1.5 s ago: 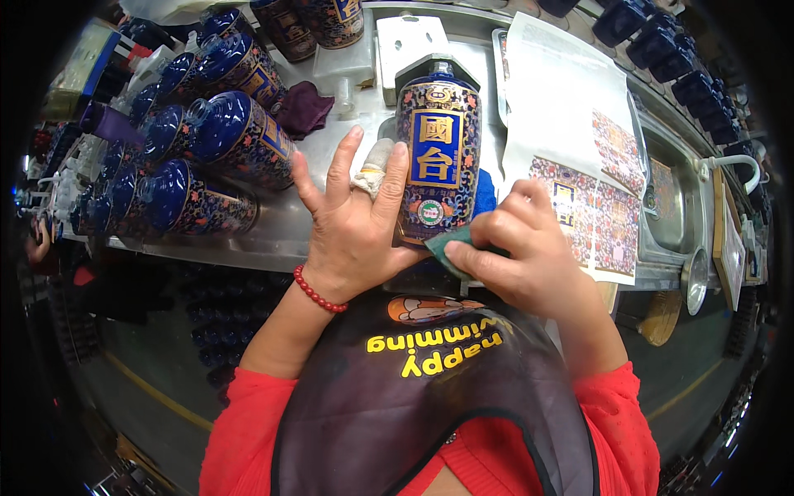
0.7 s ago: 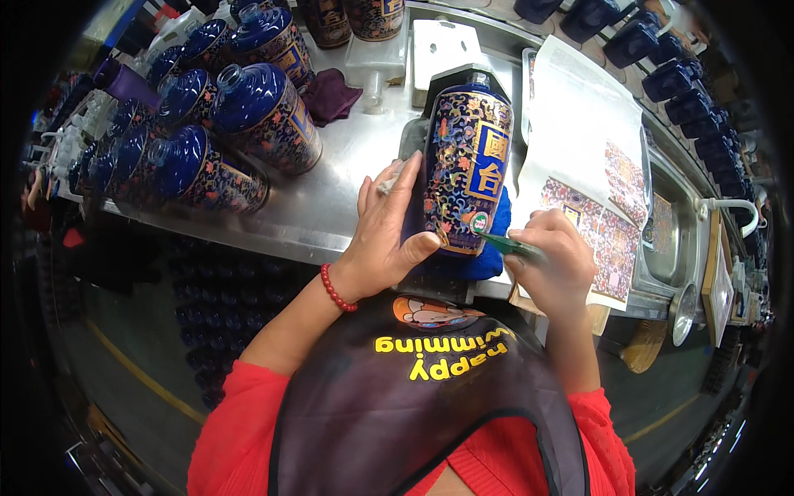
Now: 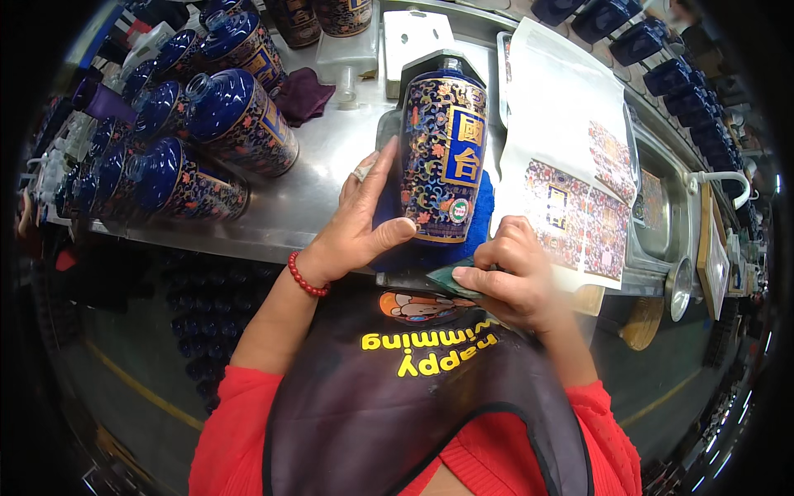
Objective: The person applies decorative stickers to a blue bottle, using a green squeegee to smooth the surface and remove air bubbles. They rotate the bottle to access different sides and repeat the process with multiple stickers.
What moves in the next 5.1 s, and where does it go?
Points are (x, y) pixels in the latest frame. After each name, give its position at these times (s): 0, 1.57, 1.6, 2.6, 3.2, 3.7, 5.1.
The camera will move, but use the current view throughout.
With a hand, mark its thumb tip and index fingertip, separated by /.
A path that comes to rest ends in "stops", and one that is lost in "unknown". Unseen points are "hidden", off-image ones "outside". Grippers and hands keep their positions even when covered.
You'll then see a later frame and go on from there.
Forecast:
green squeegee: (454, 279) (511, 176) (509, 177) hidden hidden hidden hidden
left hand: (415, 230)/(389, 142) (438, 200)/(407, 98) (441, 197)/(411, 97) (436, 231)/(412, 133) (435, 242)/(414, 150) (431, 254)/(414, 162) (412, 277)/(412, 210)
right hand: (473, 282)/(462, 270) (511, 194)/(508, 151) (507, 195)/(506, 152) (490, 200)/(495, 148) stops

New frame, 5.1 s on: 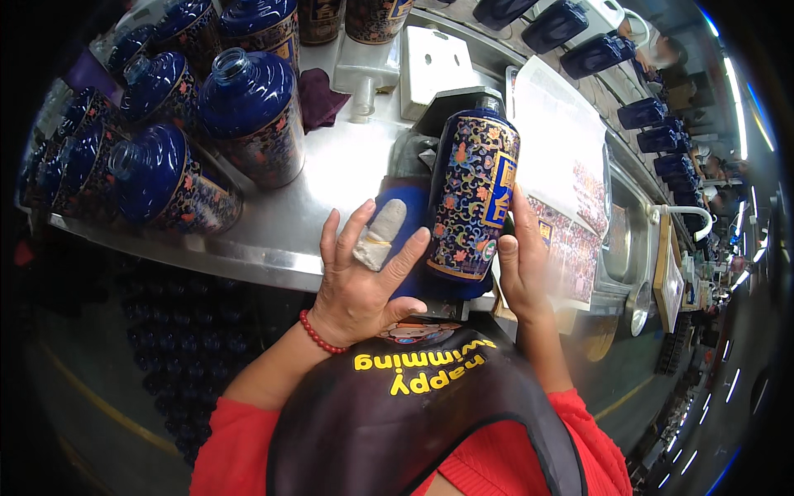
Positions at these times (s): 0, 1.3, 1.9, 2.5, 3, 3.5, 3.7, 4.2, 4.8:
green squeegee: hidden hidden hidden hidden (491, 271) (498, 258) (497, 255) hidden hidden
left hand: (429, 307)/(428, 239) (428, 301)/(422, 247) (430, 300)/(422, 243) (428, 311)/(430, 256) (432, 319)/(432, 255) (442, 323)/(433, 239) (433, 322)/(417, 232) (458, 308)/(438, 207) (491, 263)/(467, 149)
right hand: (500, 232)/(513, 187) (498, 232)/(512, 185) (499, 232)/(512, 186) (493, 260)/(510, 208) (461, 300)/(461, 268) (466, 290)/(468, 253) (465, 288)/(467, 252) (462, 285)/(473, 254) (462, 283)/(471, 257)

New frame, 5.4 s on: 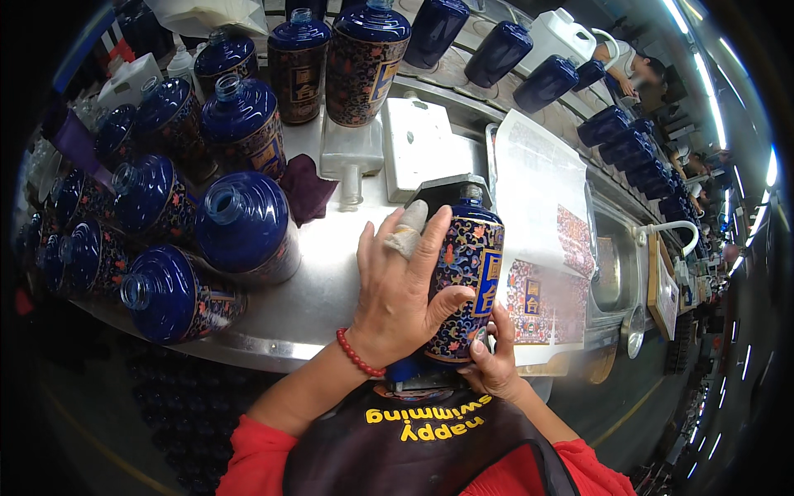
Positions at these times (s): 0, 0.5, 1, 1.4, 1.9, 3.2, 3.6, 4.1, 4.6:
green squeegee: hidden hidden hidden (498, 342) (546, 248) (508, 186) (507, 187) (493, 187) (494, 191)
left hand: (476, 303)/(439, 211) (477, 298)/(442, 212) (453, 280)/(423, 216) (431, 364)/(421, 281) (435, 352)/(423, 281) (430, 228)/(440, 213) stops
right hand: (462, 350)/(480, 310) (458, 353)/(474, 320) (460, 352)/(482, 309) (473, 357)/(511, 315) (545, 247)/(548, 218) (493, 177)/(482, 159) (491, 182)/(482, 161) (471, 183)/(460, 161) (471, 191)/(460, 168)

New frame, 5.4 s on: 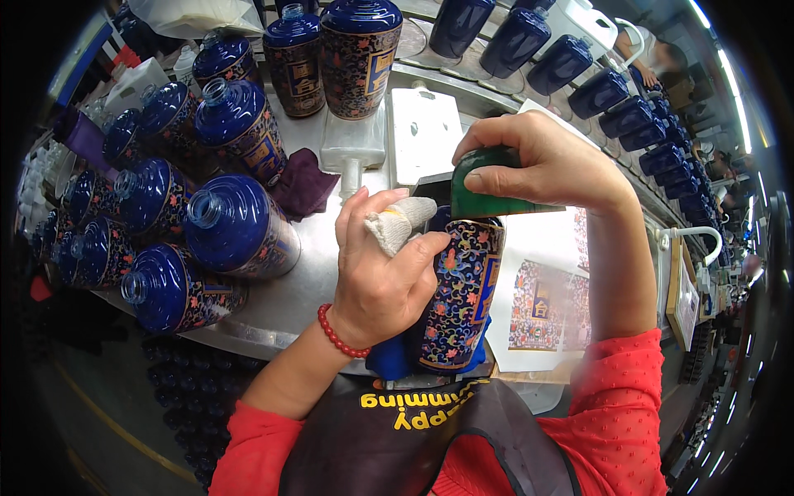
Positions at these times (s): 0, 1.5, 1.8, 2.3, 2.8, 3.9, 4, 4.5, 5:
green squeegee: (495, 187) (507, 192) (496, 199) (484, 223) (480, 227) (539, 210) (535, 214) (502, 223) hidden
right hand: (470, 187)/(465, 159) (491, 186)/(484, 162) (483, 196)/(479, 171) (495, 231)/(486, 212) (490, 236)/(483, 216) (538, 214)/(537, 180) (541, 218)/(538, 183) (513, 262)/(492, 224) (513, 262)/(500, 221)

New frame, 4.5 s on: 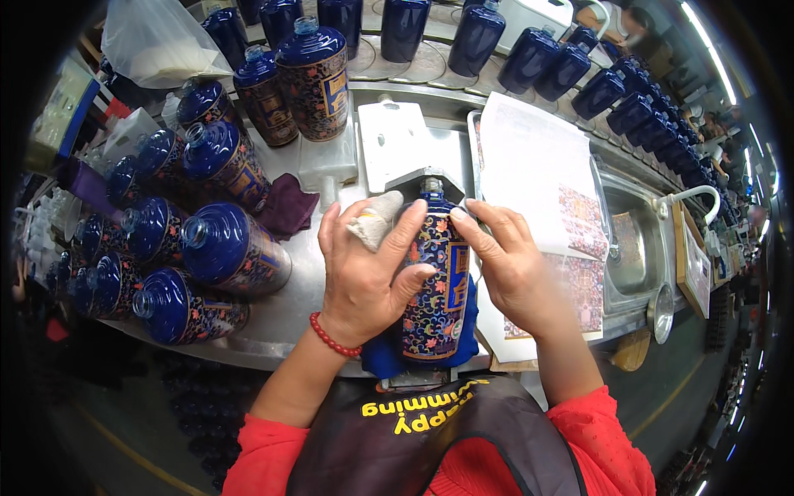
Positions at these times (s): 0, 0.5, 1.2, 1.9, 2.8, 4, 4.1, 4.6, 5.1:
green squeegee: (469, 212) hidden hidden (484, 245) (449, 283) (458, 237) (452, 233) (466, 277) (482, 309)
left hand: (438, 271)/(419, 207) (431, 273)/(411, 210) (422, 268)/(405, 212) (431, 293)/(407, 212) (427, 363)/(377, 265) (441, 349)/(394, 279) stops
right hand: (489, 249)/(456, 214) (488, 250)/(464, 211) (491, 259)/(471, 215) (481, 269)/(485, 223) (438, 292)/(432, 272) (465, 212)/(457, 190) (462, 209)/(454, 187) (478, 259)/(471, 234) (488, 286)/(484, 259)

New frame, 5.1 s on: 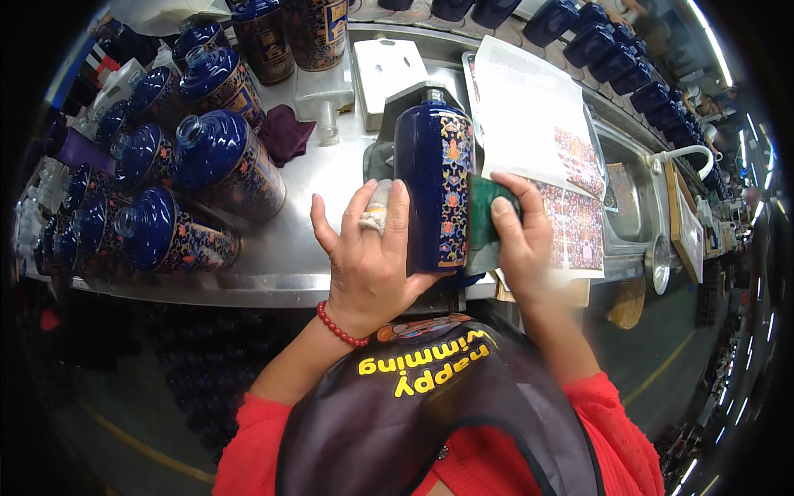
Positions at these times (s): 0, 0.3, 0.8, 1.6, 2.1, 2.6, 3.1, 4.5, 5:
green squeegee: (489, 223) (452, 229) (428, 269) (439, 174) (437, 278) (458, 123) (463, 264) (458, 173) (491, 210)
left hand: (446, 265)/(396, 185) (436, 266)/(398, 183) (437, 269)/(385, 181) (438, 271)/(381, 186) (438, 276)/(375, 195) (435, 268)/(382, 192) (435, 267)/(396, 195) (426, 267)/(392, 191) (445, 281)/(398, 180)
right hand: (494, 197)/(488, 172) (461, 206)/(458, 179) (455, 284)/(449, 273) (449, 179)/(457, 161) (454, 275)/(457, 279) (462, 158)/(465, 138) (467, 269)/(467, 253) (467, 155)/(465, 126) (494, 193)/(495, 167)

